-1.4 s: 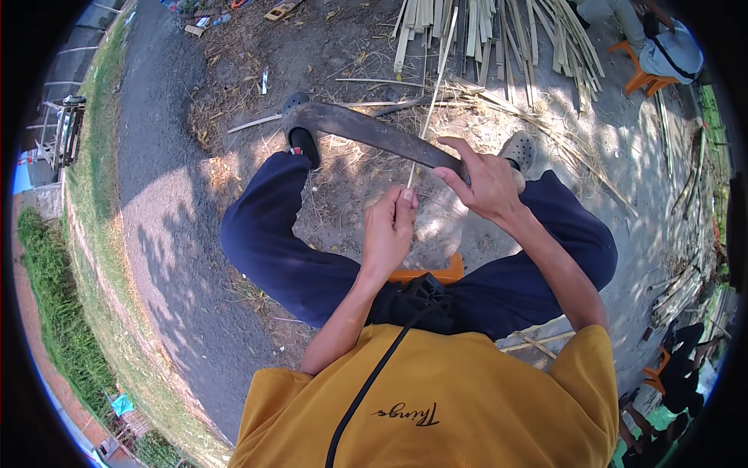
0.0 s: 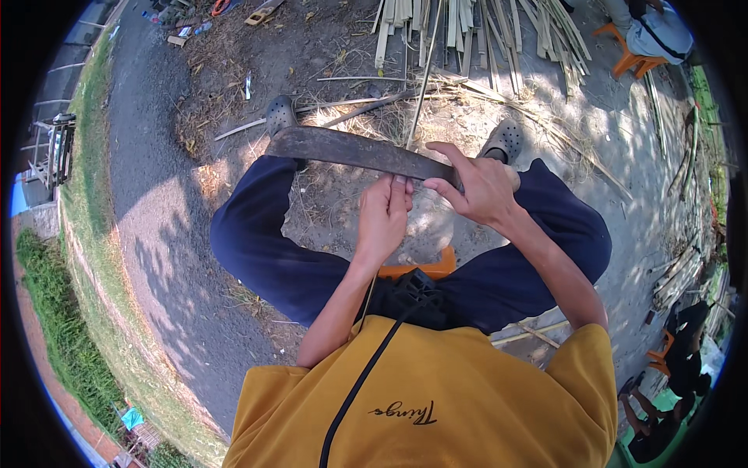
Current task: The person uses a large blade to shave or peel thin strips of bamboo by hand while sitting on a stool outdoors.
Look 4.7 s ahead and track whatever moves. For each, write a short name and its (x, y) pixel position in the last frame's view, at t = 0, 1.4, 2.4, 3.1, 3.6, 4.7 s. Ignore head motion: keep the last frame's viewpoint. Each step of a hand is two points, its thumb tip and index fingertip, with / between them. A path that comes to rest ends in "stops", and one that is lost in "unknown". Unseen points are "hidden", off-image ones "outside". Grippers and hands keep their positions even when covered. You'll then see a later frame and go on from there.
large dark machete with wooden handle: (386, 158) (391, 178) (395, 158) (384, 173) (408, 116) (387, 160)
long thin bamboo strip: (401, 178) (387, 196) (398, 177) (393, 193) (399, 192) (402, 184)
left hand: (400, 175)/(407, 192) (393, 185)/(399, 198) (397, 174)/(405, 184) (398, 180)/(397, 197) (398, 197)/(406, 205) (399, 184)/(403, 189)
right hand: (429, 177)/(433, 142) (424, 200)/(435, 161) (433, 183)/(443, 149) (420, 192)/(436, 152) (438, 143)/(459, 119) (423, 185)/(441, 148)

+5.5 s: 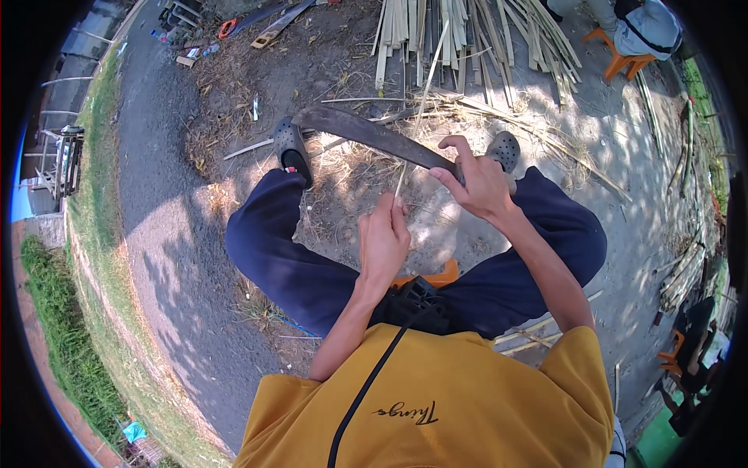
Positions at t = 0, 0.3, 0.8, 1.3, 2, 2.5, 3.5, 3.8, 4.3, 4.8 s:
large dark machete with wooden handle: (400, 145) (400, 147) (405, 139) (426, 91) (396, 140) (385, 141) (448, 110) (430, 168) (429, 172) (428, 181)
long thin bamboo strip: (397, 192) (395, 202) (377, 236) (362, 249) (362, 249) (360, 250) (314, 227) (354, 190) (377, 199) (367, 212)
left hand: (397, 198)/(401, 204) (396, 207)/(399, 215) (377, 238)/(377, 246) (361, 254)/(361, 260) (362, 254)/(361, 260) (360, 256)/(359, 264) (314, 232)/(325, 240) (354, 187)/(360, 195) (376, 200)/(380, 208) (365, 216)/(369, 224)
right hand: (433, 169)/(449, 143) (431, 170)/(445, 145) (430, 157)/(447, 135) (460, 119)/(477, 107) (429, 161)/(443, 141) (418, 154)/(429, 134) (453, 127)/(472, 123) (435, 183)/(452, 173) (433, 179)/(444, 170) (420, 102)/(408, 103)

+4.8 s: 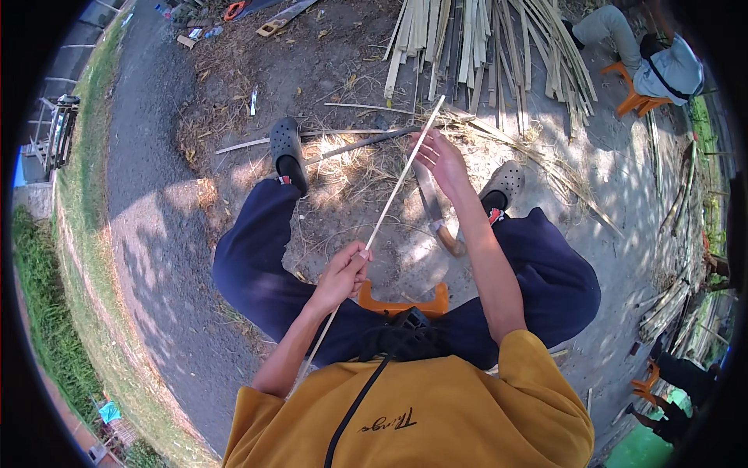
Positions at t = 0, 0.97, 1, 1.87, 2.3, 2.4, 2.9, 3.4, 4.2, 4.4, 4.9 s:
long thin bamboo strip: (368, 246) (353, 273) (352, 274) (343, 288) (340, 291) (338, 292) (257, 233) (295, 131) (348, 127) (349, 123) (352, 121)
left hand: (366, 250)/(370, 259) (348, 282)/(355, 289) (347, 283)/(354, 290) (340, 296)/(346, 303) (338, 301)/(343, 304) (337, 302)/(342, 301) (253, 241)/(253, 228) (238, 164)/(208, 127) (212, 177)/(199, 185) stops
right hand: (436, 128)/(422, 125) (421, 100)/(418, 104) (421, 97)/(417, 102) (381, 105)/(378, 114) (374, 109)/(378, 114) (379, 101)/(378, 109) (423, 91)/(431, 81) (524, 129)/(519, 125) (544, 116)/(557, 115) (551, 109)/(568, 112) (557, 109)/(573, 113)

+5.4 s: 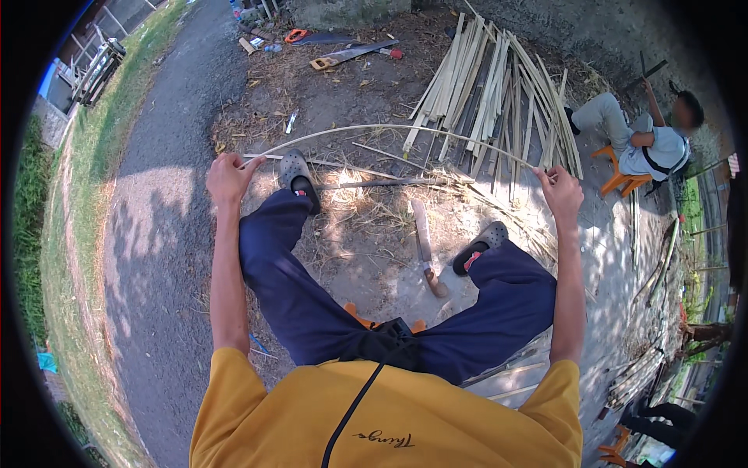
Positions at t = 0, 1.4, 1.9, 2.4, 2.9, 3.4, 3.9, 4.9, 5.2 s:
long thin bamboo strip: (393, 126) (399, 78) (404, 73) (403, 129) (399, 121) (400, 119) (400, 103) (414, 97) (418, 101)
left hand: (262, 157)/(238, 167) (253, 134)/(238, 137) (256, 132)/(241, 138) (245, 142)/(229, 139) (241, 140)/(225, 139) (242, 136)/(228, 137) (250, 125)/(228, 127) stops
right hand: (536, 166)/(552, 175) (550, 152)/(570, 156) (547, 151)/(567, 153) (556, 162)/(569, 164) (563, 155)/(574, 157) (565, 154)/(579, 155) stops

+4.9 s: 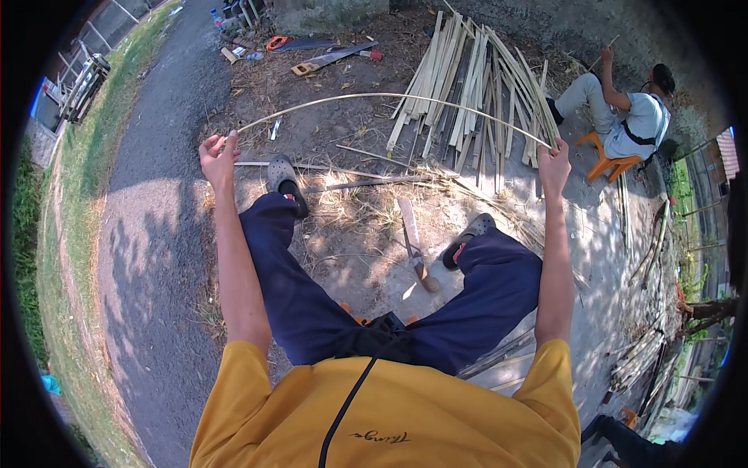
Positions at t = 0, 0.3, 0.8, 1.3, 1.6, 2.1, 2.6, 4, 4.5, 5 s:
large dark machete with wooden handle: (413, 242) (413, 242) (413, 242) (413, 242) (413, 242) (413, 242) (415, 244) (509, 161) (527, 163) (542, 146)
long thin bamboo strip: (392, 95) (395, 99) (415, 137) (397, 116) (326, 135) (298, 169) (300, 183) (320, 219) (352, 229) (348, 230)
left hand: (233, 128)/(217, 134) (232, 129)/(216, 137) (219, 131)/(211, 136) (377, 182)/(377, 181) (375, 175)/(385, 174) (341, 178)/(350, 177) (336, 179)/(344, 177) (375, 196)/(385, 186) (369, 215)/(361, 199) (350, 228)/(356, 235)
right hand: (541, 140)/(557, 136) (542, 143)/(558, 137) (570, 168)/(571, 169) (499, 213)/(494, 214) (427, 233)/(422, 239) (454, 211)/(432, 215) (416, 270)/(429, 263) (472, 164)/(480, 171) (508, 159)/(502, 156) (525, 156)/(518, 168)

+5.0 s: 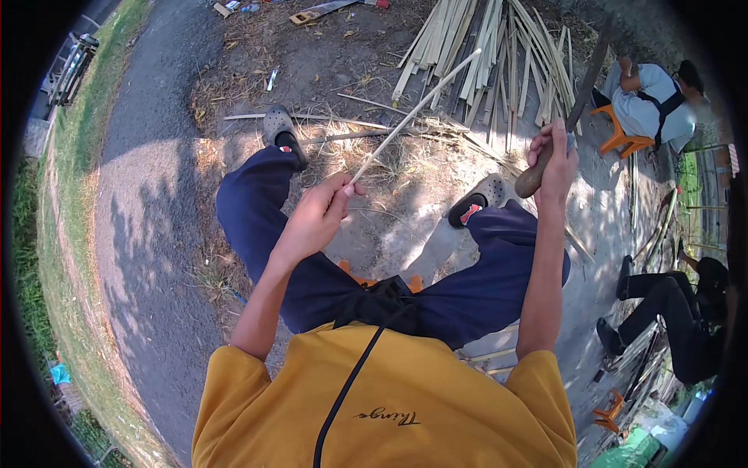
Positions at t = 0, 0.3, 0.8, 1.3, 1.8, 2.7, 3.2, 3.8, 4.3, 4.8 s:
large dark machete with wooden handle: (576, 111) (575, 100) (464, 133) (385, 134) (366, 149) (362, 156) (433, 123) (424, 127) (408, 139) (378, 153)
long thin bamboo strip: (349, 186) (280, 178) (309, 191) (358, 183) (368, 167) (364, 179) (321, 226) (305, 211) (344, 195) (373, 187)
left hand: (353, 184)/(359, 192) (277, 183)/(285, 194) (308, 185)/(319, 196) (376, 150)/(388, 163) (369, 168)/(377, 178) (369, 164)/(367, 179) (354, 183)/(349, 181) (325, 179)/(320, 183) (365, 147)/(372, 162) (381, 162)/(384, 182)
right hand: (553, 119)/(543, 130) (557, 152)/(559, 150) (489, 201)/(515, 178) (412, 163)/(435, 167) (393, 181)/(415, 176) (399, 187)/(416, 182) (443, 147)/(431, 171) (440, 168)/(443, 175) (425, 171)/(428, 166) (409, 189)/(421, 182)

